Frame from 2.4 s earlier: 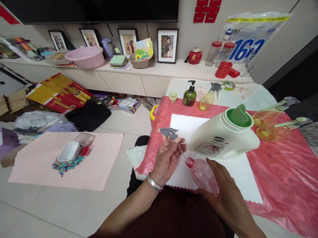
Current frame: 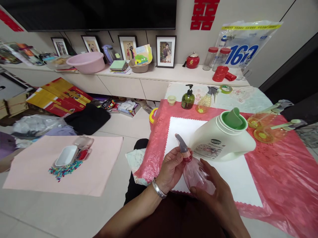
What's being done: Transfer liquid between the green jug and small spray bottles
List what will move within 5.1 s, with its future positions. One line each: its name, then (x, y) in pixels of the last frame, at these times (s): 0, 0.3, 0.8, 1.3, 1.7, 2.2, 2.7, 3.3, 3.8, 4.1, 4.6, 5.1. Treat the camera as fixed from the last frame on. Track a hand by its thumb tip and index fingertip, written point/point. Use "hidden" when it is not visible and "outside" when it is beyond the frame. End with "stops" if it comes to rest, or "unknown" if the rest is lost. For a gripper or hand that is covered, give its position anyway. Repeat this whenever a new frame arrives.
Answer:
clear pink spray bottle: (197, 176) (195, 178) (194, 178) (193, 178) (192, 178) (191, 177) (189, 178) (187, 177) (186, 178) stops
gray spray head with pink trigger: (182, 145) (182, 145) (183, 144) (181, 144) (182, 143) (181, 143) (179, 143) (177, 144) (175, 146) (174, 146) (173, 144) (171, 144)
left hand: (185, 155)/(187, 149) (187, 154)/(187, 149) (182, 153)/(188, 148) (185, 155)/(186, 148) (183, 152)/(186, 148) (184, 155)/(185, 148) (182, 155)/(181, 150) (179, 151)/(180, 149) (180, 154)/(180, 148) (180, 153)/(178, 152) (175, 151)/(180, 148) (179, 154)/(180, 146)
right hand: (194, 184)/(201, 161) (197, 186)/(198, 161) (198, 184)/(195, 161) (195, 183)/(195, 160) unknown

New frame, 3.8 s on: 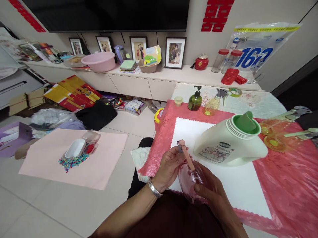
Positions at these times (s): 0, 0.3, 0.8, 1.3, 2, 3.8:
clear pink spray bottle: (191, 180) (190, 179) (189, 177) (189, 178) (190, 177) (189, 187)
gray spray head with pink trigger: (182, 147) (181, 146) (180, 144) (178, 144) (181, 142) (186, 152)
left hand: (187, 155)/(186, 149) (187, 153)/(185, 153) (182, 151)/(186, 149) (186, 154)/(186, 147) (187, 154)/(189, 148) (193, 167)/(195, 157)

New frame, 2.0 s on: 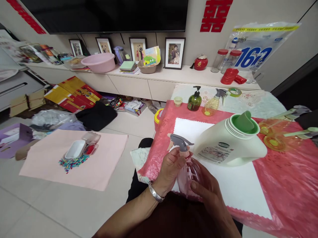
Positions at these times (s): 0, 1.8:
clear pink spray bottle: (189, 177) (188, 188)
gray spray head with pink trigger: (180, 143) (186, 153)
left hand: (186, 154)/(188, 148) (192, 167)/(194, 158)

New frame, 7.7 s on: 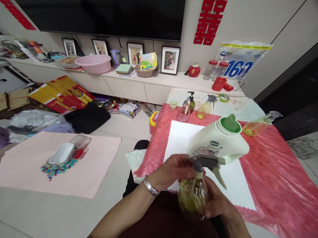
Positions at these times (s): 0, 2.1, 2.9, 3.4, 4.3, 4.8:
clear yellow spray bottle: (193, 196) (290, 160) (279, 129) (269, 125) (265, 122) (265, 121)
gray spray head with pale green trigger: (205, 163) (176, 143) stops
left hand: (200, 176)/(199, 167) (182, 148)/(179, 147) stops
right hand: (208, 219)/(187, 173) (274, 160)/(292, 134) (271, 140)/(278, 109) (267, 133)/(269, 108) (274, 130)/(265, 105) (279, 128)/(267, 104)

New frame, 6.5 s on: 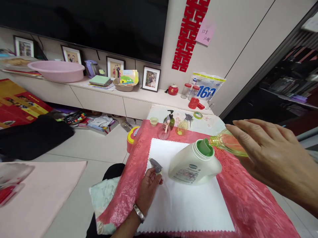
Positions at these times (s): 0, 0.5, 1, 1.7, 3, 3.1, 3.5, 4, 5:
clear yellow spray bottle: (231, 142) (230, 141) (229, 140) (230, 138) (233, 132) (233, 132) (228, 146) (216, 227) (179, 211)
gray spray head with pale green trigger: (157, 166) (156, 166) (156, 166) (156, 166) (156, 166) (156, 166) (156, 166) (146, 163) (143, 166)
left hand: (162, 173)/(160, 170) (162, 174)/(160, 171) (162, 173)/(160, 171) (162, 173)/(160, 170) (162, 173)/(160, 171) (162, 173)/(160, 171) (162, 173)/(159, 171) (151, 168)/(150, 166) (149, 175)/(147, 169)
right hand: (241, 147)/(230, 128) (243, 146)/(230, 128) (241, 142)/(229, 127) (243, 142)/(227, 128) (240, 138)/(221, 126) (240, 139)/(223, 127) (234, 150)/(226, 132) outside/(209, 197) (175, 225)/(179, 188)

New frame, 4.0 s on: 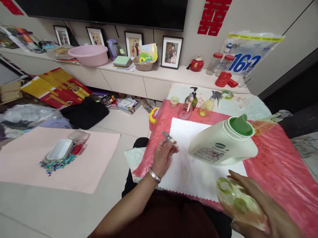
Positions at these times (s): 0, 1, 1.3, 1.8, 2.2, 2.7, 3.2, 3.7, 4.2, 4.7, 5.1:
clear yellow spray bottle: (240, 204) (199, 182) (197, 178) (196, 178) (194, 178) (192, 177) (190, 177) stops
gray spray head with pale green trigger: (168, 138) (166, 139) (178, 147) (178, 146) (178, 145) (176, 140) (180, 142) (182, 140) (180, 141) (185, 138) (183, 140)
left hand: (173, 142)/(171, 141) (173, 147)/(170, 142) (184, 159)/(183, 150) (183, 158)/(182, 150) (185, 156)/(184, 150) (180, 150)/(181, 145) (185, 152)/(185, 147) (186, 151)/(187, 146) (185, 151)/(185, 147) (187, 150)/(188, 148) (187, 150)/(188, 148)
right hand: (236, 214)/(236, 177) (195, 191)/(199, 164) (193, 187)/(198, 161) (192, 187)/(196, 159) (191, 187)/(195, 160) (190, 186)/(193, 160) (187, 186)/(190, 160) (188, 184)/(191, 158) (186, 184)/(188, 159) (186, 181)/(191, 156) (186, 180)/(190, 156)

